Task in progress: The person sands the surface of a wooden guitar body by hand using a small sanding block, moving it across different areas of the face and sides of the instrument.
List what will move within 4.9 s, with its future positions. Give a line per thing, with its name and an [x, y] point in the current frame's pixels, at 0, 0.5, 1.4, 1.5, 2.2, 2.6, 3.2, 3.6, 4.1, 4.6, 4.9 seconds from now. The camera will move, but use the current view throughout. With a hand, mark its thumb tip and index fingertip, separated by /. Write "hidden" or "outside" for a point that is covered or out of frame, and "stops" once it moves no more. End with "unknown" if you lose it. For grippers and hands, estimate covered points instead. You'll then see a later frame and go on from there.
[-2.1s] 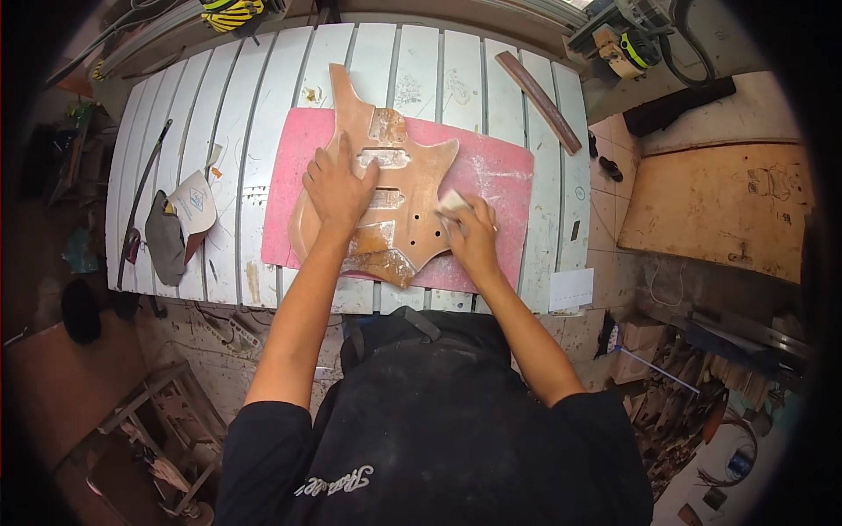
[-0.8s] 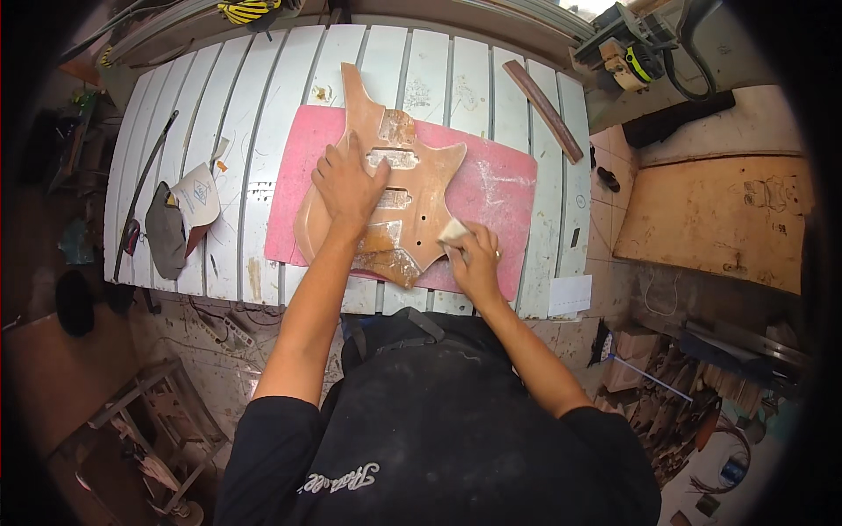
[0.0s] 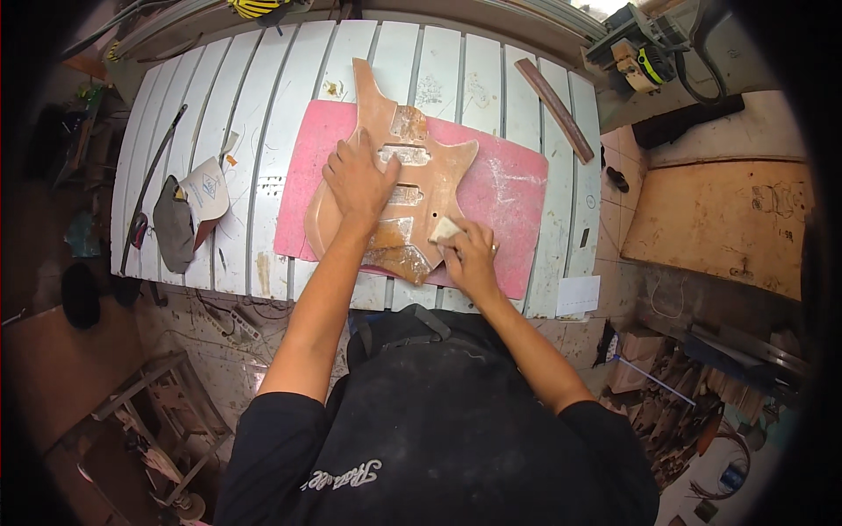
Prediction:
small pale sanding block: [445, 231] [443, 205] [441, 195] [440, 165] [434, 247] [433, 244] [426, 233] [422, 245] [424, 231] [426, 225] [455, 136]
right hand: [445, 242]/[444, 238] [445, 225]/[441, 220] [437, 223]/[436, 217] [439, 198]/[437, 192] [436, 259]/[434, 256] [436, 251]/[434, 244] [432, 243]/[430, 237] [432, 251]/[429, 245] [433, 244]/[429, 239] [433, 231]/[434, 225] [448, 166]/[450, 158]

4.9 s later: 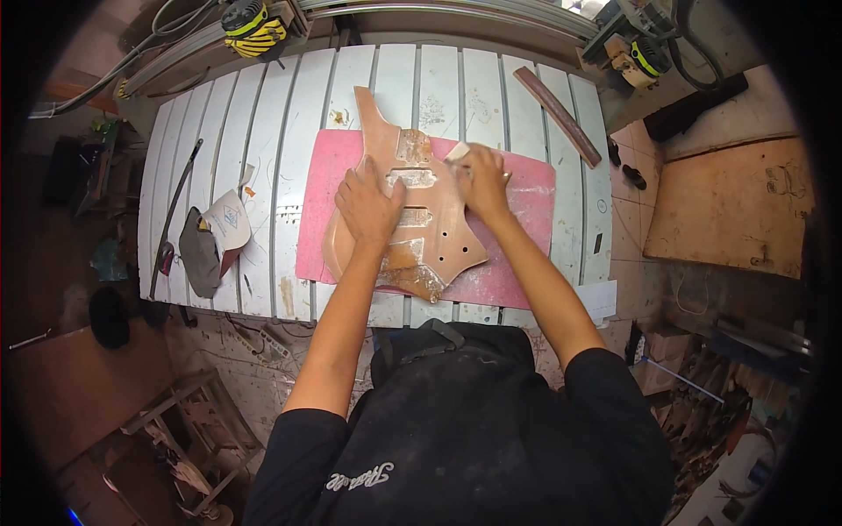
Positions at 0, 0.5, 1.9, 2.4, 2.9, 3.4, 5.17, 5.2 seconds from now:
small pale sanding block: [458, 154] [459, 158] [444, 202] [439, 205] [429, 238] [514, 194] [511, 215] [510, 213]
left hand: [399, 183]/[365, 158] [401, 181]/[368, 157] [398, 183]/[364, 158] [394, 184]/[360, 159] [392, 185]/[358, 162] [445, 242]/[423, 195] [478, 251]/[475, 209] [475, 247]/[467, 202]
right hand: [454, 184]/[455, 176] [457, 188]/[461, 175] [450, 219]/[451, 215] [443, 223]/[445, 217] [436, 251]/[437, 246] [510, 211]/[514, 200] [502, 229]/[512, 222] [502, 228]/[512, 221]

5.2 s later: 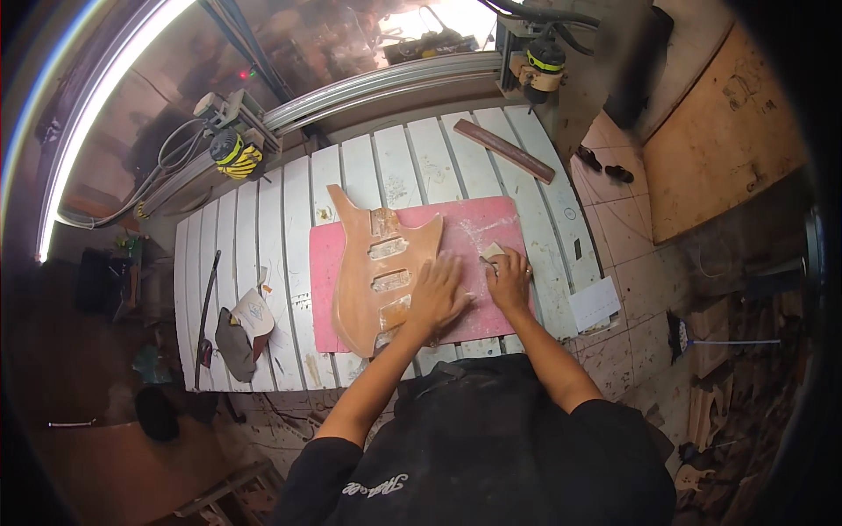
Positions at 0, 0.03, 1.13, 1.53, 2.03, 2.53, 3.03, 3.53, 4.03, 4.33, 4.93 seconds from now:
wooden guitar body: [388, 277] [388, 277] [392, 275] [395, 272] [410, 286] [415, 293] [413, 296] stops
small pale sanding block: [491, 254] [489, 252] [492, 250] [493, 249] [495, 250] [451, 249] [444, 234] [438, 211] [434, 219] [434, 216] [443, 242]
left hand: [469, 294]/[456, 258] [464, 291]/[446, 255] [392, 275]/[382, 250] [396, 271]/[382, 257] [401, 286]/[382, 288] [410, 279]/[375, 253] [413, 284]/[383, 253] stops
right hand: [487, 269]/[493, 259] [487, 268]/[493, 258] [488, 266]/[495, 255] [488, 266]/[496, 255] [492, 266]/[498, 255] [455, 263]/[448, 254] [451, 246]/[446, 237] [444, 230]/[439, 224] [445, 237]/[440, 230] [444, 233]/[439, 225] [451, 252]/[447, 244]

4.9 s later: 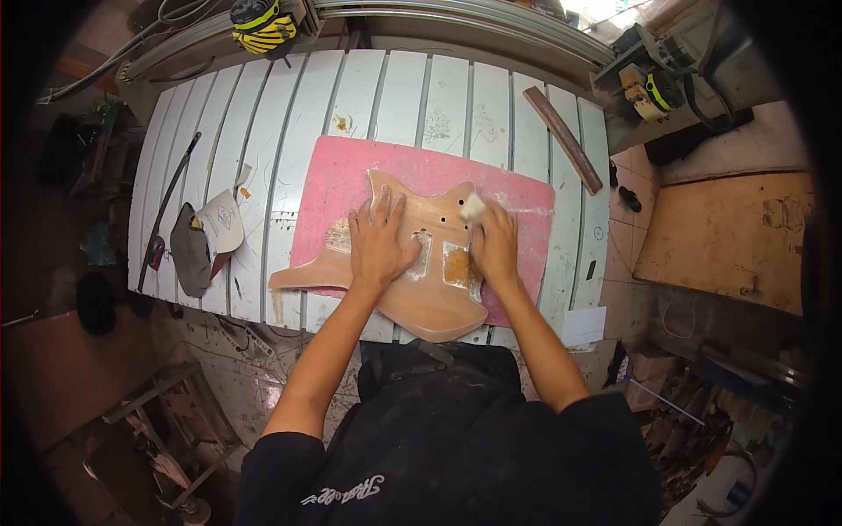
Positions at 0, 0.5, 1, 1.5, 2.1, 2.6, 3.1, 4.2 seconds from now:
small pale sanding block: [472, 208] [472, 217] [474, 174] [450, 191] [472, 175] [531, 210] [528, 240] [532, 238]
left hand: [415, 241]/[400, 195] [415, 240]/[402, 195] [417, 239]/[402, 193] [416, 237]/[399, 193] [417, 235]/[402, 191] [438, 237]/[412, 188] [491, 243]/[484, 188] [299, 265]/[270, 248]
right hand: [476, 222]/[475, 211] [474, 226]/[475, 218] [468, 195]/[471, 187] [449, 205]/[453, 196] [456, 196]/[462, 188] [521, 221]/[531, 214] [515, 252]/[528, 247] [521, 247]/[532, 241]

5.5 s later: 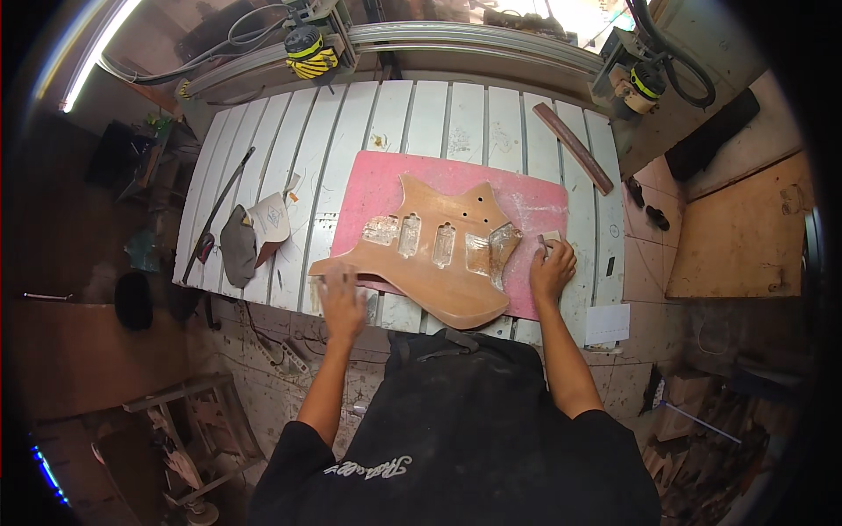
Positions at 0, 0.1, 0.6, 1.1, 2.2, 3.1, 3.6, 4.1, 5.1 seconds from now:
small pale sanding block: [550, 239] [550, 239] [549, 238] [548, 239] [505, 245] [468, 207] [470, 210] [463, 253] [427, 238]
left hand: [364, 293]/[348, 266] [352, 289]/[329, 265] [402, 307]/[392, 274] [447, 324]/[450, 289] [446, 241]/[430, 209] [417, 220]/[398, 202] [415, 220]/[399, 204] [412, 213]/[398, 196] [402, 206]/[400, 201]

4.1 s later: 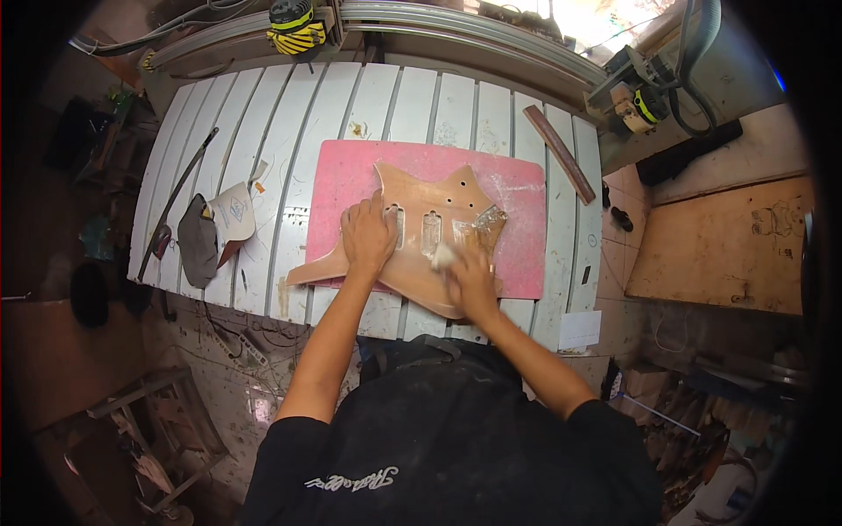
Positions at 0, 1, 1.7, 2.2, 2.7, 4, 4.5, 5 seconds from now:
small pale sanding block: [443, 256] [407, 239] [408, 215] [452, 171] [468, 172] [474, 196] [468, 207] [486, 184]
left hand: [392, 211]/[377, 192] [382, 203]/[378, 197] [380, 205]/[374, 203] stops
right hand: [448, 274]/[441, 265] [415, 254]/[406, 246] [416, 234]/[409, 226] [446, 199]/[443, 189] [462, 196]/[463, 186] [473, 217]/[475, 206] [465, 226]/[471, 217] [476, 206]/[481, 198]

